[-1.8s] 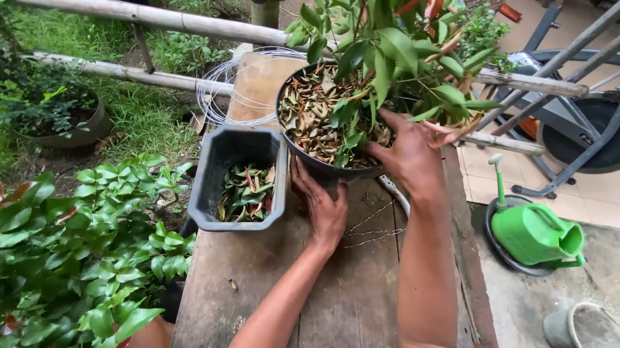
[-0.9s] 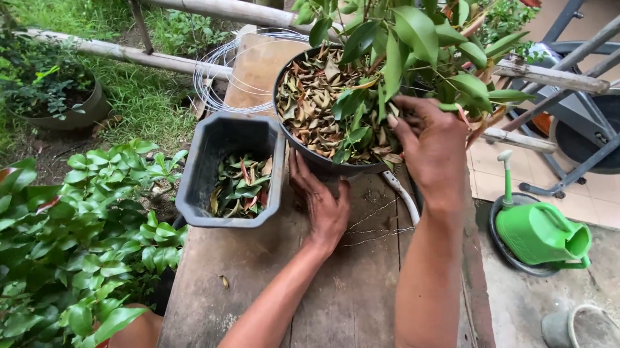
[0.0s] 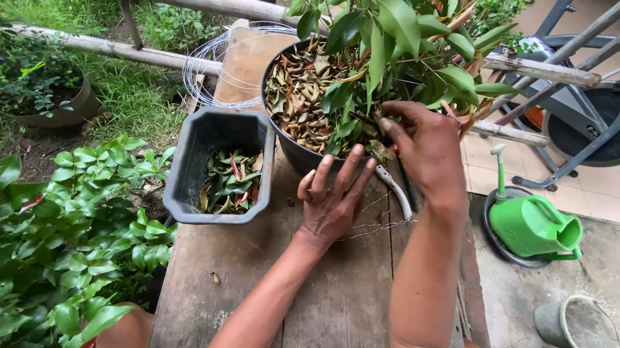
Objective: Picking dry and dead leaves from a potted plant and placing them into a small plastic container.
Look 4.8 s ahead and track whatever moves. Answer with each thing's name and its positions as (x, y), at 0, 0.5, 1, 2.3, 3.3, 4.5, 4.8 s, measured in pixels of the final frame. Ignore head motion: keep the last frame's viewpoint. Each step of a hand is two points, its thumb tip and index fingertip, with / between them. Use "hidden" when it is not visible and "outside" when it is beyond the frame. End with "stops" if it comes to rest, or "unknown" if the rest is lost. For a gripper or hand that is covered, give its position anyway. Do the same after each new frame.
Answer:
left hand: (355, 185)/(374, 162) (357, 185)/(379, 160) (353, 193)/(360, 191) (346, 187)/(361, 164) (346, 193)/(363, 177) (346, 125)/(343, 114) (315, 128)/(305, 102)
right hand: (385, 126)/(384, 108) (394, 143)/(390, 116) (388, 125)/(387, 117) (285, 168)/(274, 157) (389, 127)/(396, 110) (402, 110)/(426, 65) (419, 99)/(428, 85)

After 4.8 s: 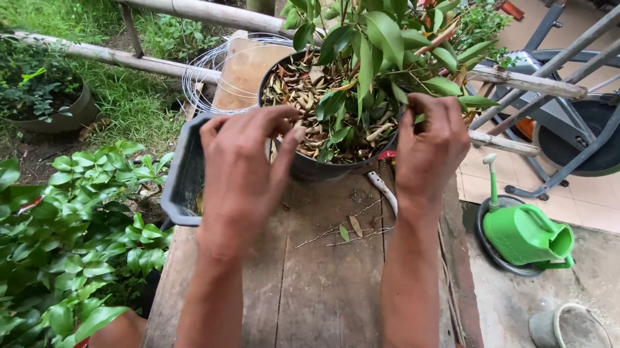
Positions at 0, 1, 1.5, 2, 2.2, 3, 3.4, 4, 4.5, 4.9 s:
gray rectangular plastic container: (198, 170) (236, 196) (242, 202) stops
small green leaf: hidden hidden hidden hidden hidden (359, 139) (242, 164) hidden hidden hidden
left hand: (305, 132)/(296, 108) (199, 190)/(184, 166) (229, 166)/(201, 116) (292, 185)/(286, 131) (298, 184)/(294, 131) (331, 146)/(320, 117) (247, 157)/(239, 151) (266, 176)/(260, 131) (273, 169)/(267, 133) (275, 169)/(269, 130)
right hand: (406, 108)/(413, 94) (272, 186)/(254, 182) (372, 125)/(371, 108) (358, 119)/(366, 99) (362, 111)/(369, 105) (358, 136)/(370, 115) (397, 132)/(392, 110) (376, 134)/(380, 109) (390, 114)/(390, 100) (370, 127)/(383, 110)

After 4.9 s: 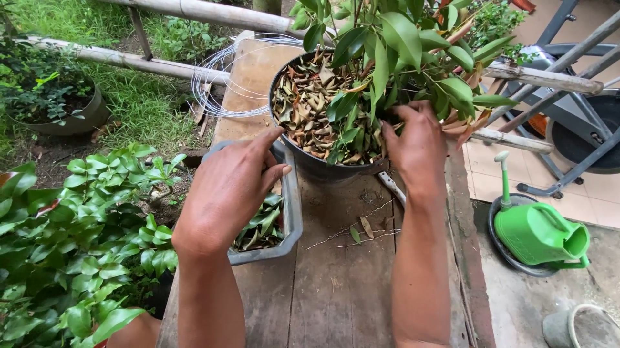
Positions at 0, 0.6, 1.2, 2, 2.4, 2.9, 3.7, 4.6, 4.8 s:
dark green leaf: hidden hidden hidden (396, 103) (394, 117) (316, 142) hidden hidden hidden
small green leaf: hidden hidden hidden hidden hidden hidden (392, 107) (341, 150) (297, 145)
left hand: (286, 171)/(280, 132) (290, 170)/(284, 135) (289, 169)/(284, 132) (296, 167)/(292, 130) (324, 161)/(321, 135) (305, 145)/(294, 144) (296, 162)/(294, 126) (337, 144)/(332, 135) (291, 145)/(286, 128)
right hand: (381, 126)/(394, 109) (375, 119)/(393, 96) (387, 114)/(393, 99) (394, 101)/(399, 87) (405, 107)/(408, 93) (402, 115)/(398, 99) (384, 119)/(392, 105) (323, 157)/(326, 147) (377, 129)/(373, 116)

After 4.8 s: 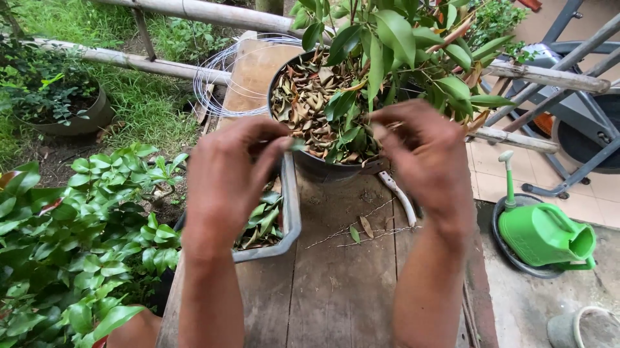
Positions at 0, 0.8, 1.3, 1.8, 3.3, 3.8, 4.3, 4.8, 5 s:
dark green leaf: hidden hidden hidden hidden hidden hidden (392, 97) (313, 148) (253, 171)
left hand: (289, 146)/(284, 128) (303, 158)/(297, 130) (340, 172)/(376, 156) (322, 161)/(347, 145) (346, 174)/(350, 150) (348, 172)/(352, 149) (352, 157)/(351, 143) (309, 146)/(301, 139) (254, 162)/(250, 165)
right hand: (374, 129)/(371, 116) (372, 127)/(376, 118) (390, 123)/(388, 110) (388, 115)/(394, 96) (367, 138)/(375, 118) (368, 125)/(376, 126) (388, 113)/(404, 94) (384, 135)/(379, 122) (395, 139)/(390, 125)

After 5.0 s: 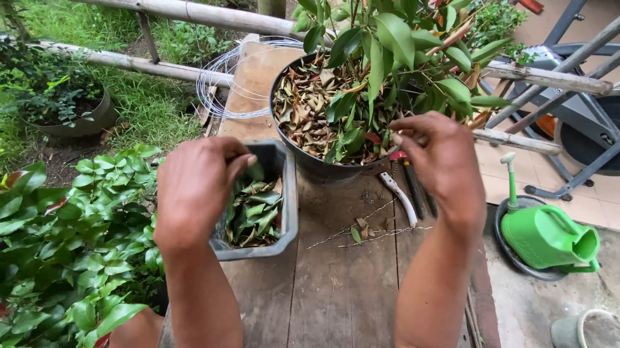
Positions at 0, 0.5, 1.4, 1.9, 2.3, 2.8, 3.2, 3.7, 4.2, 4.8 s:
reddish dry leaf: (374, 138) hidden hidden hidden (380, 118) (353, 149) (251, 193) hidden hidden hidden
small green leaf: hidden hidden hidden hidden hidden hidden hidden (384, 122) (380, 122) (328, 145)
left hand: (255, 162)/(252, 165) (268, 166)/(265, 139) (290, 171)/(283, 135) (292, 170)/(284, 136) (297, 167)/(292, 133) (350, 157)/(341, 145) (252, 176)/(254, 176) (272, 174)/(265, 147) (288, 167)/(289, 136) (321, 136)/(328, 139)
right hand: (395, 140)/(390, 126) (381, 118)/(384, 119) (367, 131)/(366, 102) (377, 115)/(382, 100) (381, 115)/(392, 99) (361, 143)/(357, 134) (385, 144)/(388, 138) (382, 132)/(386, 122) (380, 120)/(386, 117) (337, 148)/(337, 137)

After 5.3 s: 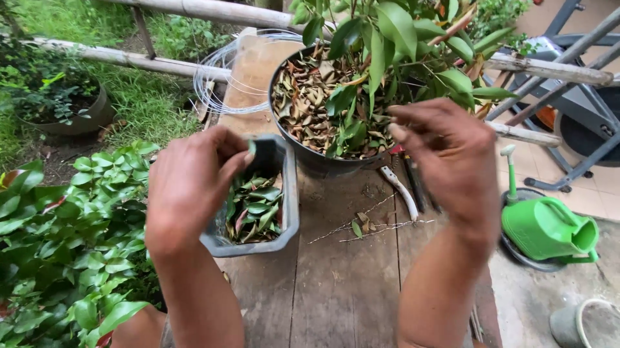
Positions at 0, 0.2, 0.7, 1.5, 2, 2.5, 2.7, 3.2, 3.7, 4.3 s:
small green leaf: (251, 149) (260, 176) hidden hidden hidden hidden hidden hidden hidden hidden
small bunch of green and brown leaves: (362, 225) (362, 225) (359, 226) (365, 209) (278, 176) (265, 172) hidden hidden hidden hidden
short piece of twisted wire: (385, 229) (385, 229) (385, 229) (385, 229) (385, 229) (385, 229) (385, 229) (375, 243) (367, 243) (373, 248)
left hand: (252, 160)/(247, 152) (255, 182)/(246, 170) (274, 171)/(262, 136) (285, 176)/(277, 156) (265, 185)/(264, 187) (242, 167)/(246, 160) (244, 161)/(240, 150) (254, 160)/(246, 133) (257, 161)/(247, 131) (256, 165)/(245, 133)
right hand: (392, 129)/(393, 111) (402, 150)/(399, 131) (363, 232)/(381, 229) (367, 212)/(366, 210) (276, 174)/(276, 172) (266, 170)/(270, 171) (252, 186)/(263, 183) (393, 219)/(402, 224) (384, 216)/(385, 221) (339, 172)/(339, 166)

